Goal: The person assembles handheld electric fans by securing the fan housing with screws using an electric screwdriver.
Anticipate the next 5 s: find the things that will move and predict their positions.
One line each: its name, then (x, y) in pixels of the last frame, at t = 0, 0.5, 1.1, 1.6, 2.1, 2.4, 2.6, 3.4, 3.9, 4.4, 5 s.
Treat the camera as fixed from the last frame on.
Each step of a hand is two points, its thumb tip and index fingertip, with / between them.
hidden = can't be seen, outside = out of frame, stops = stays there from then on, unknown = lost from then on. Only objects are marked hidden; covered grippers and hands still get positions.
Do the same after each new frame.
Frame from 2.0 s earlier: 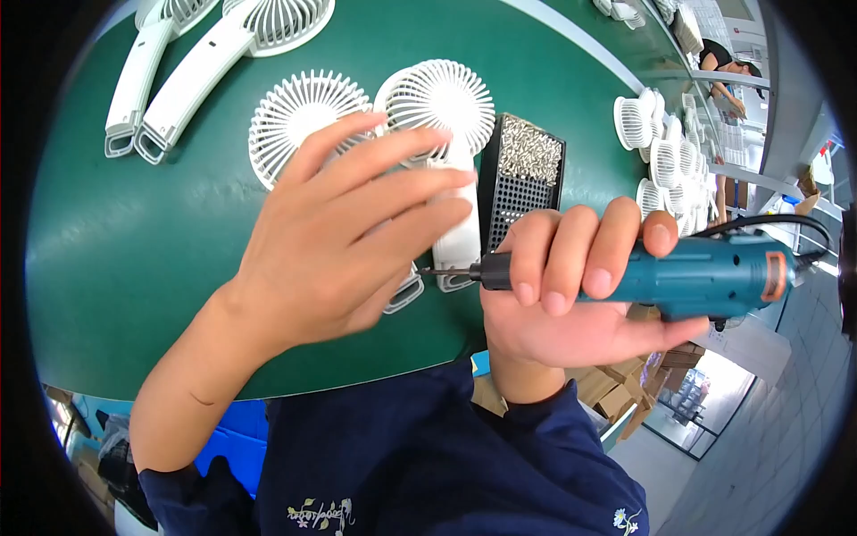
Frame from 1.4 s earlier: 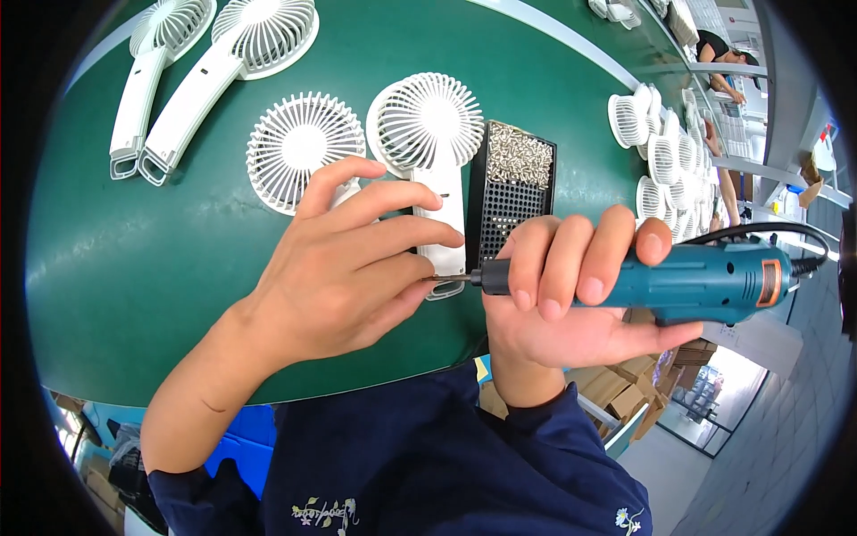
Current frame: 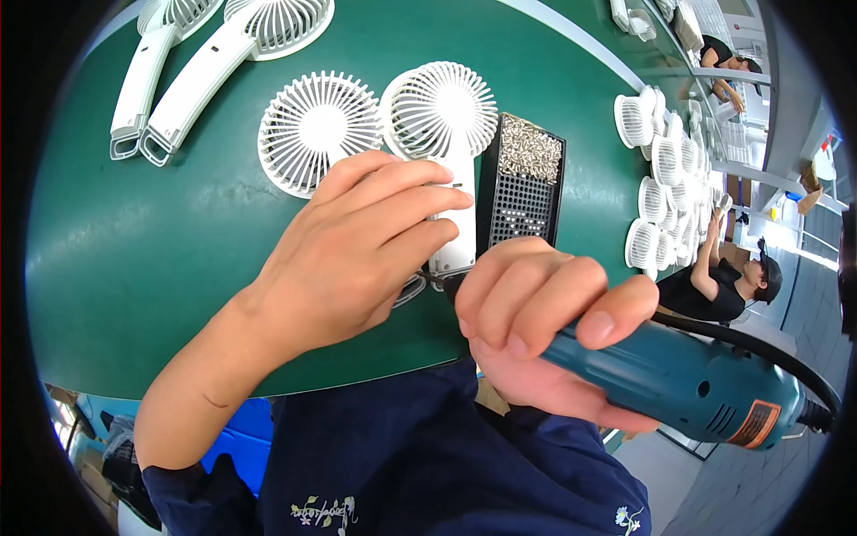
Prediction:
teal electric screwdriver: (643, 368) (667, 323) (662, 339) (640, 365) (641, 365) (689, 299) (682, 299) (697, 327) (669, 366) (620, 393) (634, 382)
white handheld fan: (341, 174) (344, 171) (341, 172) (344, 174) (345, 171) (337, 178) (335, 176) (343, 168) (353, 161) stops
left hand: (398, 248)/(442, 229) (423, 281)/(421, 273) (407, 267)/(447, 249) (399, 255)/(442, 237) (392, 255)/(442, 239) (392, 257)/(435, 242) (400, 252)/(435, 238) (400, 231)/(445, 220) (401, 235)/(445, 226) (412, 236)/(453, 221) (401, 275)/(462, 233)
right hand: (653, 437)/(608, 332) (701, 389)/(689, 293) (694, 407)/(670, 307) (657, 434)/(603, 325) (654, 436)/(605, 331) (692, 375)/(682, 262) (687, 364)/(662, 253) (720, 390)/(711, 299) (710, 437)/(692, 339) (632, 470)/(583, 359) (643, 451)/(596, 341)

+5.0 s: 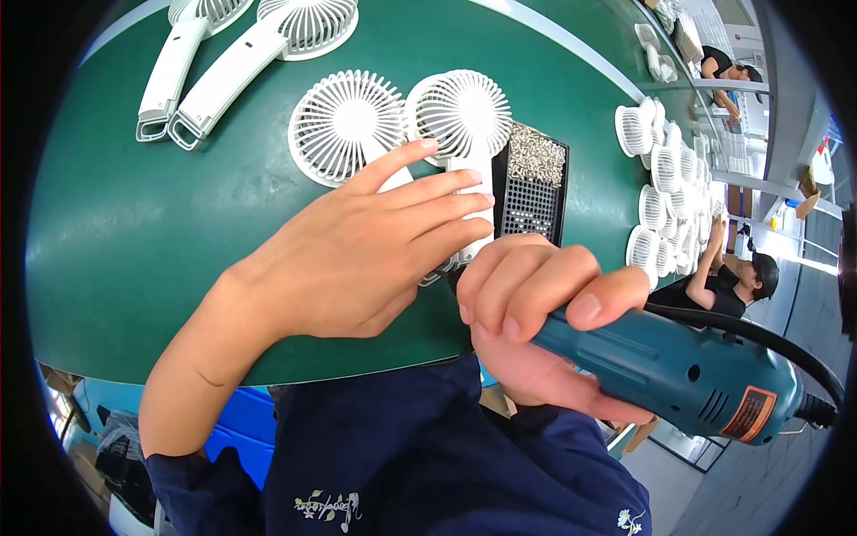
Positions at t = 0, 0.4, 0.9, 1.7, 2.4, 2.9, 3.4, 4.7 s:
teal electric screwdriver: (636, 359) (646, 358) (622, 375) (669, 328) (641, 319) (684, 309) (691, 298) (679, 316)
white handheld fan: (375, 158) (372, 160) (375, 159) (367, 166) outside outside hidden hidden
white handheld fan: (470, 161) (470, 161) (470, 161) (463, 163) outside hidden hidden hidden
white handheld fan: (186, 38) (186, 38) (186, 38) (186, 38) (186, 38) (209, 121) (299, 202) (350, 233)
white handheld fan: (262, 40) (262, 40) (262, 40) (262, 40) (262, 40) (311, 123) (385, 203) (430, 194)
left hand: (413, 268)/(472, 228) (405, 262)/(470, 239) (408, 262)/(469, 239) (453, 301)/(480, 230) outside (305, 198)/(304, 127) (410, 290)/(414, 230) (445, 225)/(442, 180)
right hand: (647, 432)/(599, 316) (668, 427)/(637, 319) (637, 449)/(598, 334) (686, 370)/(658, 302) (653, 358)/(638, 298) (691, 361)/(678, 280) (710, 351)/(702, 273) (688, 361)/(665, 286)

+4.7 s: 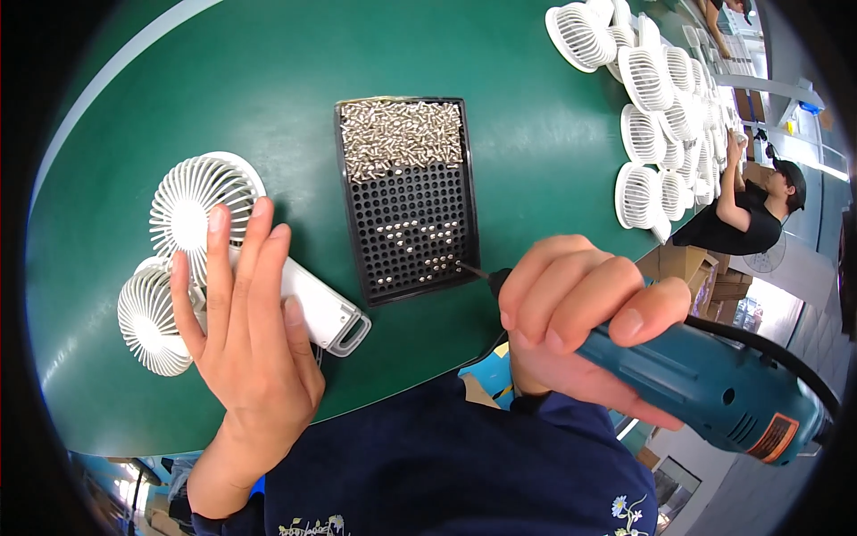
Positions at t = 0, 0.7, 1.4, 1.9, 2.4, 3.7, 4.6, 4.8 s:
teal electric screwdriver: (669, 368) (607, 487) (642, 434) (669, 351) (655, 385) (532, 514) outside outside
white handheld fan: (252, 261) (257, 260) (263, 258) (255, 259) (253, 262) (266, 251) stops
left hand: (279, 290)/(269, 230) (295, 289)/(290, 259) (302, 294)/(300, 250) (295, 297)/(290, 257) (293, 295)/(288, 259) (302, 286)/(299, 248) (301, 291)/(303, 251) (295, 287)/(297, 248)
right hand: (681, 434)/(640, 325) outside/(600, 488) (674, 498)/(638, 416) (698, 421)/(665, 308) (669, 455)/(648, 341) outside/(489, 500) outside/(472, 519) outside/(433, 518)

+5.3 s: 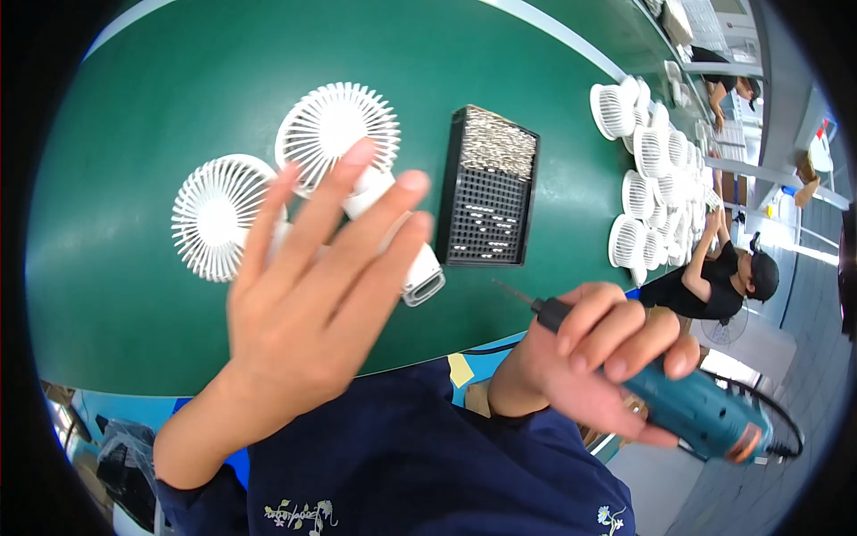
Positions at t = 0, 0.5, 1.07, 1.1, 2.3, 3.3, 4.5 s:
teal electric screwdriver: (663, 389) (653, 325) (645, 327) (646, 327) (584, 439) (587, 422) (473, 425)
white handheld fan: (261, 241) (256, 259) (257, 261) (258, 260) (260, 253) (252, 262) (243, 311)
white handheld fan: (367, 190) (353, 190) (351, 191) (352, 191) (369, 184) (357, 189) (361, 214)
left hand: (352, 255)/(393, 209) (332, 257)/(359, 214) (338, 261)/(361, 216) (338, 262)/(361, 217) (349, 264)/(385, 215) (331, 261)/(371, 210) (307, 340)/(304, 308)
right hand: (678, 444)/(682, 361) (669, 389)/(652, 283) (659, 396)/(640, 288) (659, 396)/(638, 288) (592, 501)/(527, 395) (596, 445)/(552, 388) (498, 483)/(493, 478)

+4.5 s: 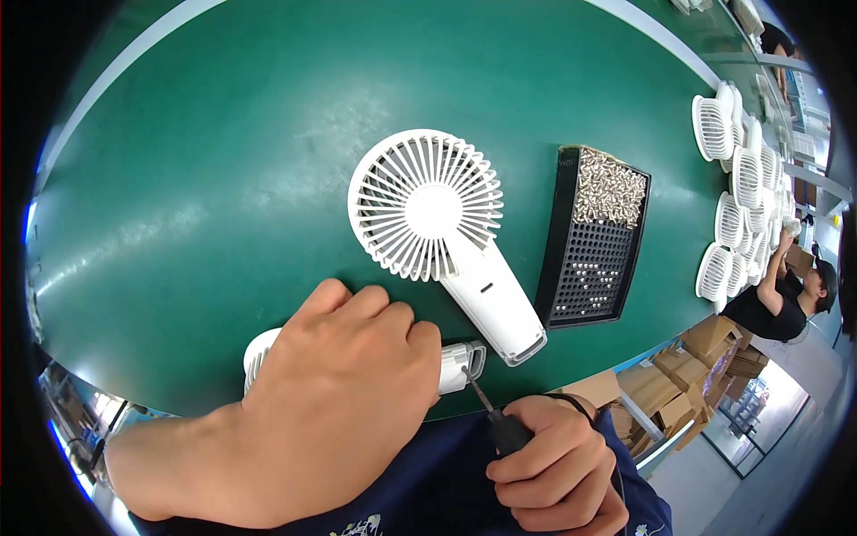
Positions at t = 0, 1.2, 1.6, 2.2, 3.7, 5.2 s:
teal electric screwdriver: (556, 489) (562, 487) (558, 493) (680, 468) (727, 385) outside
white handheld fan: (335, 368) (344, 378) (338, 379) (332, 375) (369, 367) (366, 363)
left hand: (402, 392)/(403, 368) (433, 396)/(425, 376) (430, 397)/(420, 376) (424, 395)/(427, 347) (427, 383)/(449, 333) (437, 379)/(457, 330)
right hand: outside (576, 535)/outside outside (676, 525)/(695, 479) (727, 437)/(735, 350) outside/(614, 529)

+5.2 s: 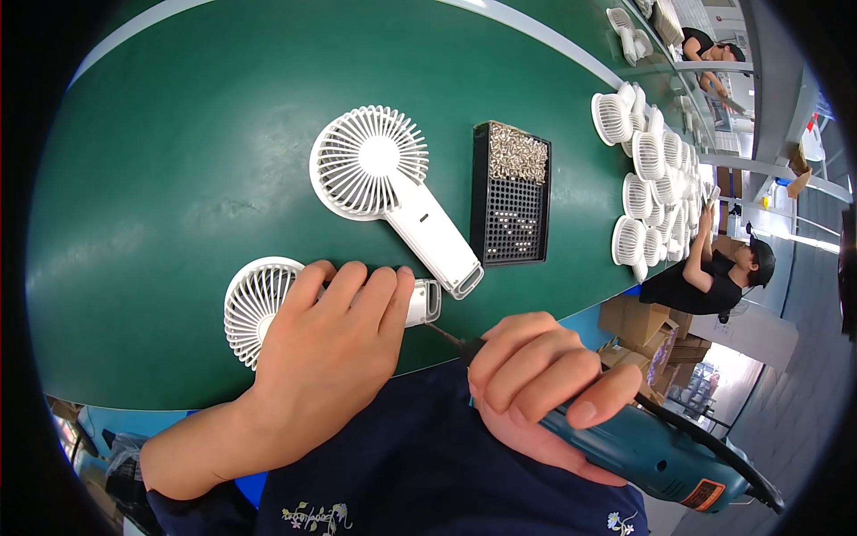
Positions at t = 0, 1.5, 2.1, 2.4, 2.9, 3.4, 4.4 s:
teal electric screwdriver: (603, 429) (634, 340) (581, 324) (534, 309) (683, 346) (667, 284) (644, 286)
white handheld fan: (315, 311) outside outside outside outside hidden hidden
white handheld fan: (403, 198) outside outside outside outside hidden hidden
white handheld fan: hidden hidden hidden hidden (210, 8) (266, 176) (311, 210)
white handheld fan: hidden hidden hidden hidden (245, 82) (373, 208) (409, 198)
left hand: (379, 331)/(395, 276) outside unknown
right hand: (628, 486)/(587, 406) (629, 387)/(597, 327) (604, 358)/(522, 287) (570, 367)/(458, 298) (694, 390)/(679, 316) (675, 344)/(647, 249) (685, 351)/(652, 255)

